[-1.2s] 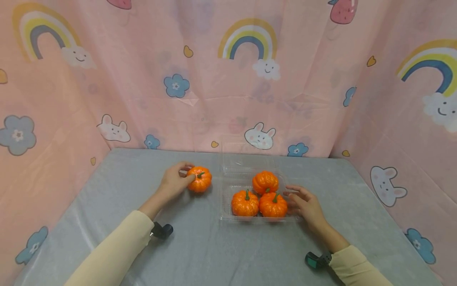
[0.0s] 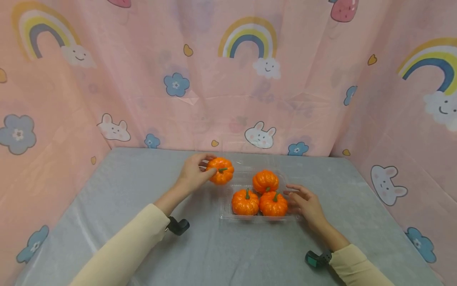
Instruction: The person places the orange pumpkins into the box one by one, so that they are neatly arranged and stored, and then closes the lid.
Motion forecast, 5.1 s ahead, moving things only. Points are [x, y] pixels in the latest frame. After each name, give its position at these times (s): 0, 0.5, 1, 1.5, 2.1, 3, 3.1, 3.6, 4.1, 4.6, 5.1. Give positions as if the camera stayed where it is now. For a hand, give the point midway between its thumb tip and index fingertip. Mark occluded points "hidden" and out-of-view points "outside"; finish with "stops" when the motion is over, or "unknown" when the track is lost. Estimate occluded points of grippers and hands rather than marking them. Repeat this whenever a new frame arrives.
small orange pumpkin: [221, 171] [230, 171] [236, 174] [239, 176] stops
left hand: [223, 163] [233, 164] [239, 168] [243, 171] [245, 172] [246, 175] [246, 175] [245, 175] [238, 164] [229, 163] [228, 165]

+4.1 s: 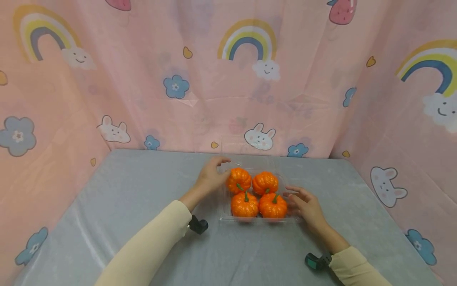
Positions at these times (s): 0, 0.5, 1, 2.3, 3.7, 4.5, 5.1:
clear plastic box lid: [251, 153] [251, 153] [251, 153] [251, 151] [252, 143] [255, 139] [256, 145]
left hand: [237, 166] [228, 165] [228, 167] [229, 168] [229, 165] [228, 158] [225, 160]

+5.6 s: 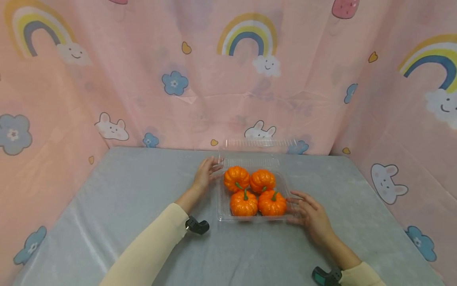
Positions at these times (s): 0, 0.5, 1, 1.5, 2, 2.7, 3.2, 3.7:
clear plastic box lid: [257, 149] [258, 156] [257, 165] [257, 178] [257, 185] [256, 188] stops
left hand: [223, 160] [223, 164] [225, 168] [225, 176] [226, 181] [225, 192] [229, 201] [229, 200]

